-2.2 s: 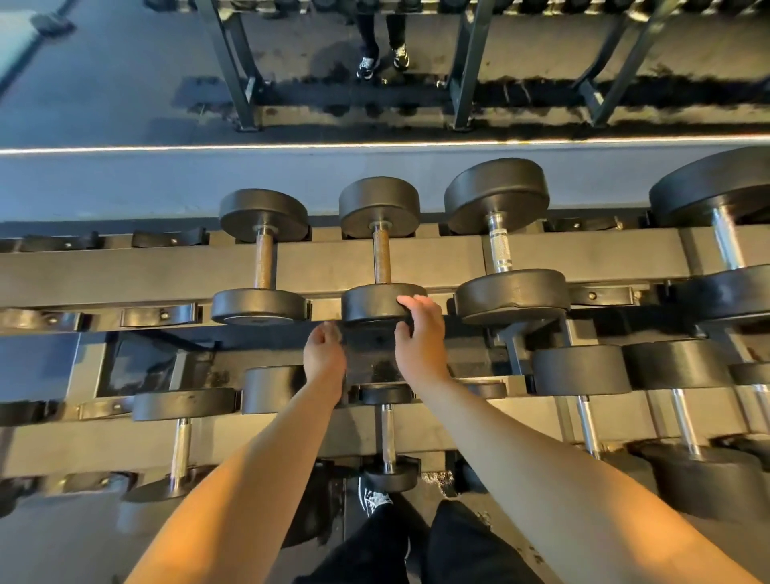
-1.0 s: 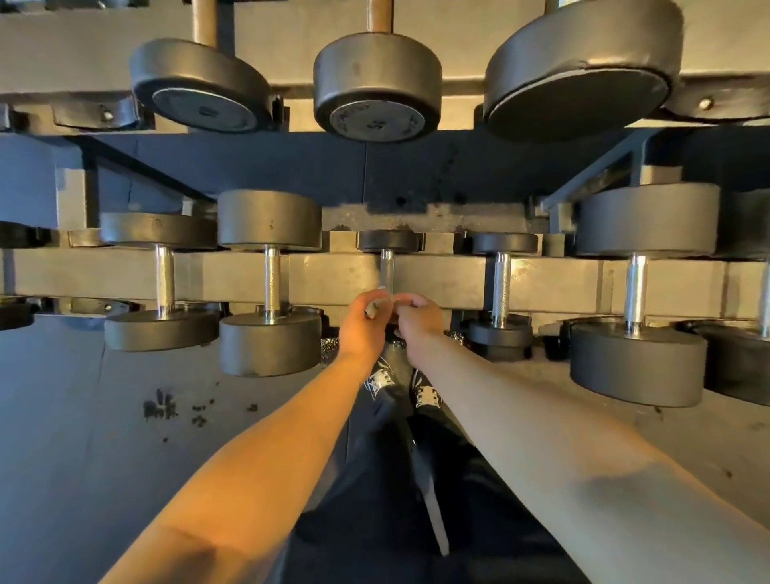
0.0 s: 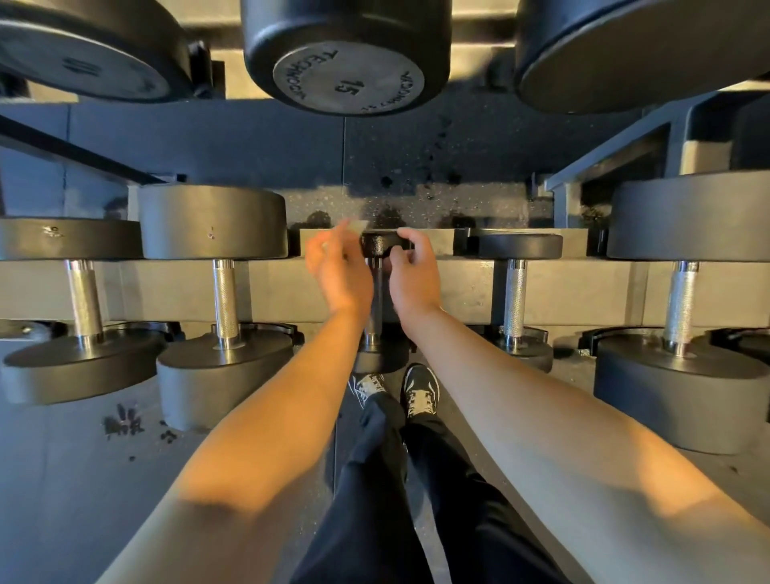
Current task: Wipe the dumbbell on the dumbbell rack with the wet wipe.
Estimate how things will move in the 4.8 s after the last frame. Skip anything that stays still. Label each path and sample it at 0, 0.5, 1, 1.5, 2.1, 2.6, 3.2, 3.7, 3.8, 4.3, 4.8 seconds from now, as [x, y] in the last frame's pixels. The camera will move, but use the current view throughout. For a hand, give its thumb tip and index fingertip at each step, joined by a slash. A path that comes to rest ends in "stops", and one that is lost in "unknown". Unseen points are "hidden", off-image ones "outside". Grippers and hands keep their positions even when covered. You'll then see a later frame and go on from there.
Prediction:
crumpled white wet wipe: [356, 228] [368, 234] [381, 241] [373, 268] [372, 320] [393, 299] [373, 278] [377, 284] [375, 277] [378, 320] [366, 268]
left hand: [345, 236]/[351, 237] [421, 264]/[422, 238] [344, 226]/[314, 201] [373, 269]/[365, 262] [371, 327]/[370, 327] [375, 332]/[354, 292] [373, 326]/[372, 316] [376, 321]/[372, 318] [373, 322]/[371, 320] [339, 315]/[357, 308] [345, 322]/[357, 317]
right hand: [398, 249]/[394, 230] [439, 256]/[416, 253] [425, 265]/[402, 267] [407, 300]/[394, 300] [397, 315]/[388, 311] [391, 305]/[396, 292] [370, 265]/[355, 270] [383, 274]/[374, 279] [377, 267]/[367, 272] [380, 318]/[372, 311] [374, 269]/[376, 262]

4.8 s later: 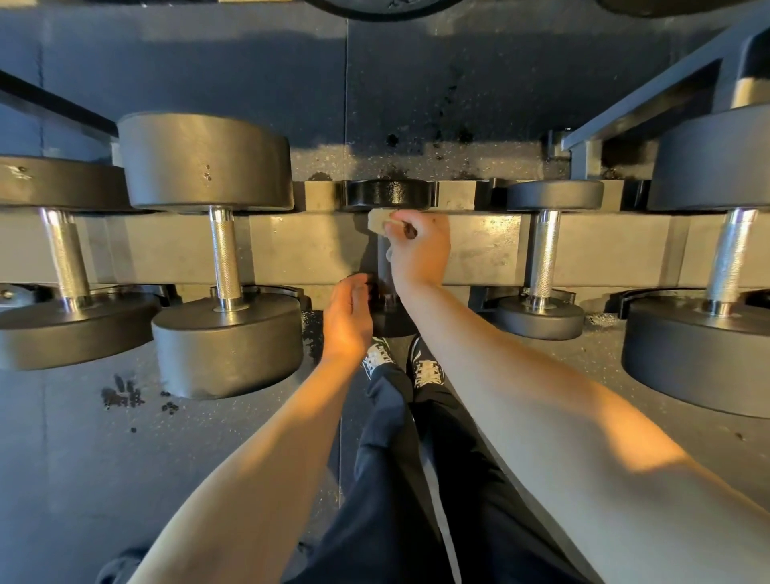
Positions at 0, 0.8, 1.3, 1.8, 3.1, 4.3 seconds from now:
crumpled white wet wipe: [381, 222] [393, 289] [402, 245] [396, 219] [376, 256] hidden
left hand: [358, 283]/[370, 279] [361, 290]/[371, 283] [364, 289]/[374, 286] [373, 253]/[374, 232] [376, 249]/[383, 277] [372, 289]/[369, 297]
right hand: [391, 223]/[393, 216] [403, 299]/[398, 288] [396, 247]/[399, 246] [383, 220]/[387, 222] [404, 250]/[395, 240] [399, 268]/[398, 262]

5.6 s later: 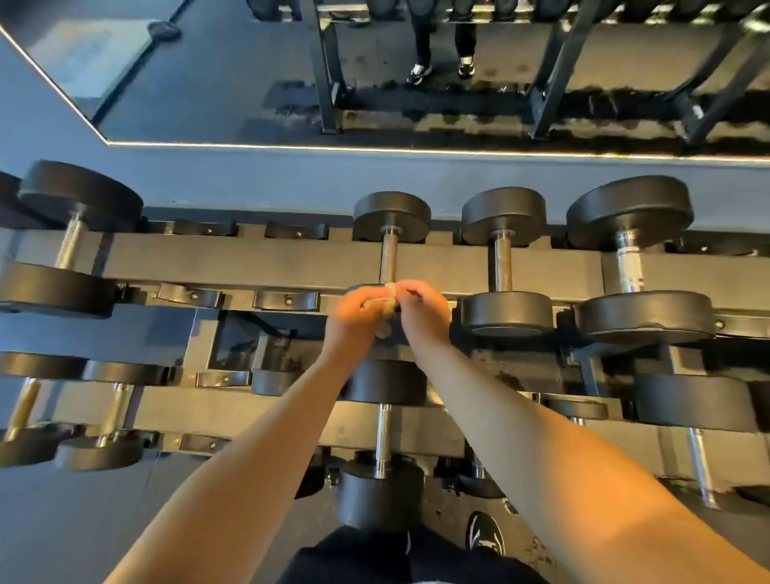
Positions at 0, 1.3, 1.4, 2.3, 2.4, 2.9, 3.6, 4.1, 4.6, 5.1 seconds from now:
crumpled white wet wipe: [387, 303] [398, 240] [398, 252] [380, 275] [379, 274] [381, 279] [402, 238] [394, 259] [394, 269] [385, 280]
left hand: [383, 302]/[394, 302] [388, 245]/[400, 237] [389, 255]/[400, 250] [381, 281]/[386, 284] [382, 278]/[383, 287] [390, 281]/[380, 283] [386, 263]/[388, 253] [367, 263]/[380, 253] stops
right hand: [403, 288]/[397, 290] [407, 272]/[401, 261] [407, 270]/[403, 260] [408, 268]/[405, 257] [408, 268]/[405, 256] [411, 266]/[407, 254] [412, 233]/[408, 230] [396, 254]/[380, 258] [398, 257]/[382, 266] [383, 284]/[396, 287]

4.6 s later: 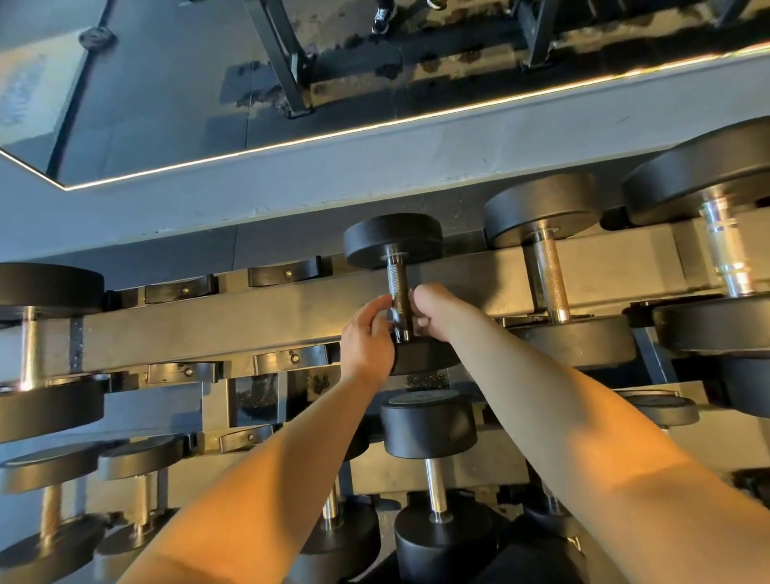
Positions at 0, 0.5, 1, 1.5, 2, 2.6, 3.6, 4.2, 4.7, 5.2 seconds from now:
crumpled white wet wipe: [414, 308] [406, 327] [412, 325] [411, 316] [401, 273] [387, 282] [395, 313] [402, 261] [392, 275] [397, 317]
left hand: [379, 314]/[392, 297] [378, 316]/[392, 296] [354, 324]/[365, 306] [355, 337]/[358, 324] [378, 319]/[381, 299] [374, 322]/[374, 298] [394, 311]/[395, 318] [411, 266]/[414, 259] [396, 276]/[398, 293] [400, 318]/[392, 338]
right hand: [416, 293]/[397, 306] [405, 334]/[421, 331] [390, 336]/[416, 331] [402, 311]/[414, 318] [395, 277]/[406, 276] [381, 276]/[386, 284] [418, 287]/[409, 300] [422, 286]/[411, 299] [427, 285]/[415, 297] [420, 283]/[411, 300]

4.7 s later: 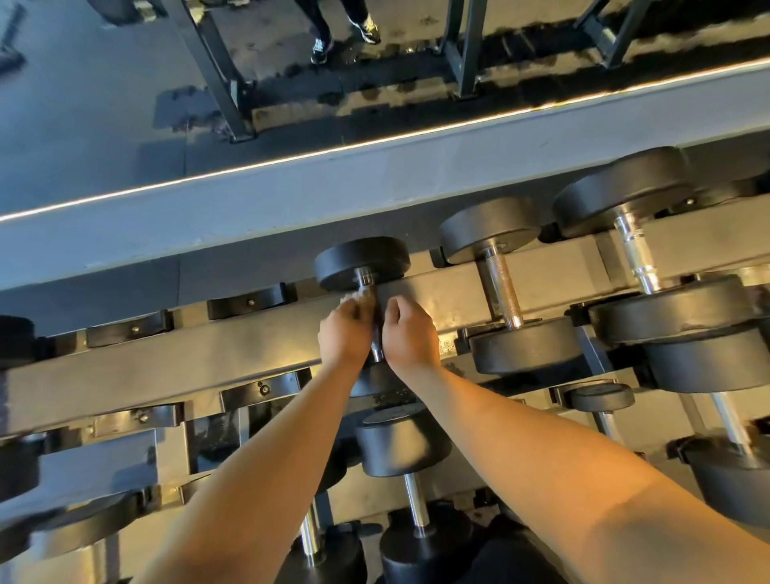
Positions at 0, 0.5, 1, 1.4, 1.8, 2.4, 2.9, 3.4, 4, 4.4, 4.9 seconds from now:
crumpled white wet wipe: [360, 296] [368, 337] [371, 352] [408, 461] [439, 555] [444, 558] [404, 489] [413, 505] [410, 495] [422, 513] [406, 473]
left hand: [365, 297]/[367, 313] [371, 337]/[364, 357] [367, 359]/[377, 370] [392, 462]/[392, 440] [433, 559]/[422, 543] [440, 560]/[447, 560] [407, 503]/[409, 493] [417, 509]/[415, 518] [412, 491]/[412, 505] [417, 519]/[418, 521] [415, 511]/[400, 481]
right hand: [395, 303]/[385, 316] [388, 302]/[380, 319] [389, 339]/[372, 331] [419, 451]/[407, 447] [462, 536]/[455, 539] [445, 553]/[443, 546] [443, 511]/[436, 497] [437, 507]/[428, 498] [440, 504]/[432, 495] [432, 505]/[429, 504] [418, 467]/[416, 463]

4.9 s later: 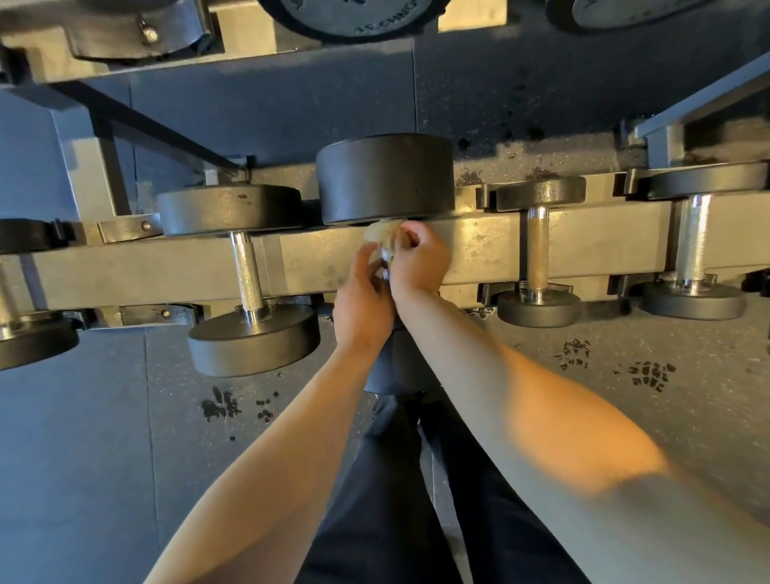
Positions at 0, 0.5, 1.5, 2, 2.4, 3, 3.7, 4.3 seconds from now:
crumpled white wet wipe: [384, 236] [404, 233] [414, 271] [419, 289] [394, 276] [380, 243] [415, 155] [368, 117]
left hand: [385, 277]/[371, 238] [374, 276]/[374, 238] [367, 279]/[369, 249] [355, 295]/[371, 284] [353, 291]/[370, 282] [353, 292]/[370, 279] [353, 247]/[340, 201] [319, 210]/[328, 186]
right hand: [401, 230]/[399, 227] [400, 234]/[379, 248] [401, 296]/[421, 281] [421, 286]/[421, 300] [395, 277]/[394, 272] [372, 252]/[371, 260] [408, 172]/[413, 151] [363, 152]/[361, 124]

